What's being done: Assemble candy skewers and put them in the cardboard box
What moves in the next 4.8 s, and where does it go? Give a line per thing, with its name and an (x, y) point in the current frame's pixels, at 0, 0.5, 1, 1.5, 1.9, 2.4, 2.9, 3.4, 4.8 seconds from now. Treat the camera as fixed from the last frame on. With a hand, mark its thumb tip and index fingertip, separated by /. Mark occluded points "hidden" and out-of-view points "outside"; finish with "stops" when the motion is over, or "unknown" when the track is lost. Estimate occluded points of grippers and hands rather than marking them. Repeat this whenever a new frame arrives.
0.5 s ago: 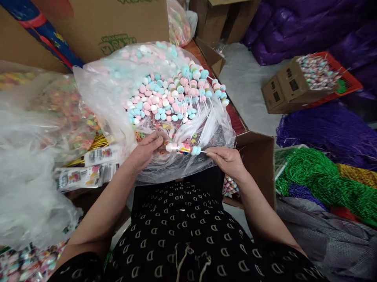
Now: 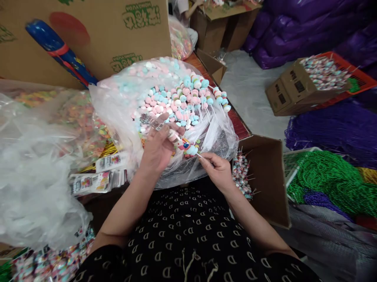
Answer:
pastel marshmallow candy skewer: (182, 143) (174, 141) (170, 143) (174, 146) (171, 142) (171, 146) (176, 144) (174, 128) (149, 142)
clear printed candy wrapper: (168, 135) (165, 133) (159, 134) (163, 137) (160, 129) (161, 135) (172, 138) (173, 126) (149, 142)
left hand: (169, 126)/(168, 118) (169, 120)/(172, 126) (152, 118)/(159, 116) (155, 116)/(167, 127) (170, 124)/(177, 133) (162, 120)/(166, 129) (182, 136)/(184, 146) (188, 145)/(189, 147) (167, 145)/(168, 157)
right hand: (198, 159)/(195, 159) (193, 160)/(186, 159) (195, 162)/(188, 161) (200, 161)/(193, 165) (191, 162)/(183, 168) (190, 165)/(185, 163) (189, 160)/(184, 164) (194, 156)/(188, 156) (176, 161)/(175, 165)

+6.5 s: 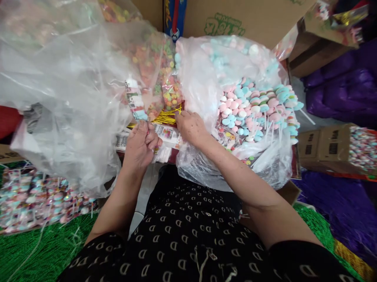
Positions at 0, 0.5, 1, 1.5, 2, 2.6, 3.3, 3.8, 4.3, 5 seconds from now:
pastel marshmallow candy skewer: (137, 103) (143, 100) (181, 107) (190, 106) (196, 110) (214, 123) (208, 113) (223, 121) (239, 129) (255, 135)
clear printed candy wrapper: (136, 101) (143, 98) (182, 104) (190, 104) (197, 108) (215, 122) (209, 111) (224, 120) (240, 128) (257, 134)
gold twist tie: (178, 112) (182, 112) (181, 125) (186, 127) (190, 131) (201, 143) (199, 132) (203, 133) (224, 146) (238, 150)
left hand: (143, 112)/(151, 128) (151, 111)/(157, 126) (184, 126)/(181, 130) (185, 123)/(179, 135) (188, 127)/(190, 139) (204, 139)/(198, 154) (202, 132)/(197, 139) unknown
right hand: (178, 120)/(176, 121) (190, 115)/(188, 119) (192, 128)/(188, 130) (192, 128)/(188, 132) (194, 131)/(192, 136) (203, 144)/(196, 143) (203, 130)/(201, 137) (210, 136)/(205, 141) (228, 146)/(225, 152) (242, 147)/(233, 148)

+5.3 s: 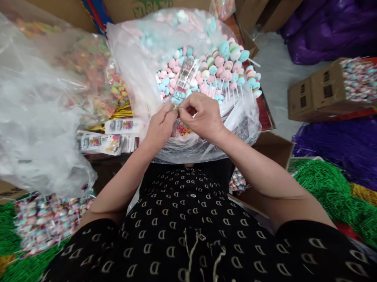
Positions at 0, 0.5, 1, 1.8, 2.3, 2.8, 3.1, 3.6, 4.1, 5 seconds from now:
pastel marshmallow candy skewer: (184, 84) (200, 93) (188, 120) (215, 162) (285, 175) hidden hidden hidden hidden hidden
clear printed candy wrapper: (185, 81) (200, 93) (188, 120) (216, 164) (285, 178) hidden hidden hidden hidden hidden
gold twist tie: (176, 108) hidden hidden (206, 144) hidden hidden hidden hidden hidden hidden
clear printed candy wrapper: hidden hidden hidden hidden hidden hidden hidden (117, 126) (169, 118) (196, 120)
left hand: (178, 107)/(173, 121) (134, 78)/(154, 71) (155, 79)/(178, 121) (208, 159)/(217, 160) (139, 117)/(141, 111) unknown
right hand: (179, 106)/(183, 114) (187, 95)/(193, 99) (181, 116)/(186, 122) (206, 139)/(209, 143) (286, 152)/(281, 149) (277, 147)/(269, 144) (263, 136)/(257, 132) (192, 128)/(184, 127) (170, 112)/(177, 120) (206, 122)/(205, 126)

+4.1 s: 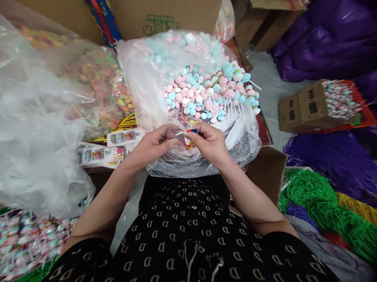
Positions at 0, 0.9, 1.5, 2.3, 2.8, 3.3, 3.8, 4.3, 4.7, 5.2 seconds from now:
clear printed candy wrapper: (178, 136) (204, 137) (205, 139) (202, 135) (195, 127) (200, 130) (203, 123) (186, 116) (181, 118) (187, 124)
pastel marshmallow candy skewer: hidden hidden hidden hidden hidden hidden hidden (238, 75) (258, 76) (228, 130)
left hand: (177, 141)/(179, 135) (203, 137)/(195, 139) (208, 144)/(201, 143) (203, 128)/(191, 138) (191, 113)/(177, 130) (203, 131)/(191, 136) (197, 118)/(185, 134) (175, 108)/(176, 128) (171, 113)/(174, 129) (181, 108)/(177, 133)
right hand: (182, 132)/(186, 137) (215, 141)/(211, 142) (220, 131)/(218, 144) (214, 127)/(218, 144) (240, 178)/(237, 189) (213, 123)/(212, 133) (219, 112)/(221, 135) (249, 84)/(244, 91) (271, 97)/(257, 99) (255, 145)/(246, 140)

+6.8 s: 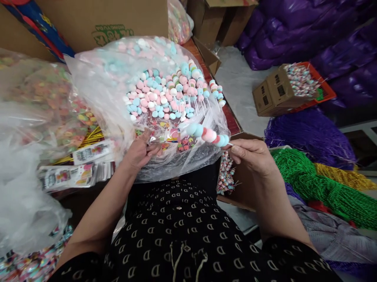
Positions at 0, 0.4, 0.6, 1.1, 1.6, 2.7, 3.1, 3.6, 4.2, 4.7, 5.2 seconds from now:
clear printed candy wrapper: (161, 139) (163, 140) (164, 139) (170, 142) (172, 146) (161, 137) (169, 143) (170, 147) (168, 139) (162, 136) (164, 136)
pastel marshmallow candy skewer: (209, 136) (201, 139) (200, 142) (219, 118) (170, 129) (197, 141) (195, 148) (190, 153) (186, 147) (178, 147) (175, 144)
left hand: (152, 122)/(148, 141) (155, 123)/(151, 143) (155, 122)/(151, 142) (168, 133)/(159, 145) (167, 138)/(164, 149) (151, 119)/(150, 144) (164, 131)/(159, 140) (170, 138)/(162, 148) (163, 126)/(163, 128) (164, 119)/(165, 118) (172, 119)/(169, 130)
right hand: (229, 149)/(220, 148) (223, 151)/(215, 152) (223, 153)/(215, 157) (228, 146)/(219, 145) (192, 148)/(181, 147) (217, 157)/(208, 156) (218, 157)/(210, 156) (211, 161)/(205, 163) (204, 158)/(197, 158) (192, 161)/(187, 158) (192, 163)/(185, 160)

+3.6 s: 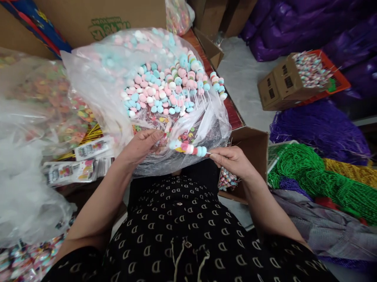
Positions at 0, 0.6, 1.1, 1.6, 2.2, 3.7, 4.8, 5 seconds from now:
clear printed candy wrapper: (168, 142) (165, 133) (158, 130) (160, 129) (159, 128) (165, 127) (166, 125) (165, 124)
pastel marshmallow candy skewer: (188, 148) (185, 142) (176, 141) (173, 138) (165, 134) (165, 127) (164, 121) (163, 119)
left hand: (167, 132)/(160, 142) (159, 120)/(160, 122) (160, 112)/(161, 111) (168, 112)/(166, 123) (164, 117)/(167, 125) (177, 124)/(177, 137) (175, 132)/(178, 127) (183, 132)/(182, 124)
right hand: (210, 155)/(205, 158) (203, 153)/(197, 152) (191, 156)/(186, 153) (191, 157)/(184, 155) (186, 153)/(179, 157) (179, 157)/(173, 162) (183, 152)/(177, 157) (182, 154)/(177, 160)

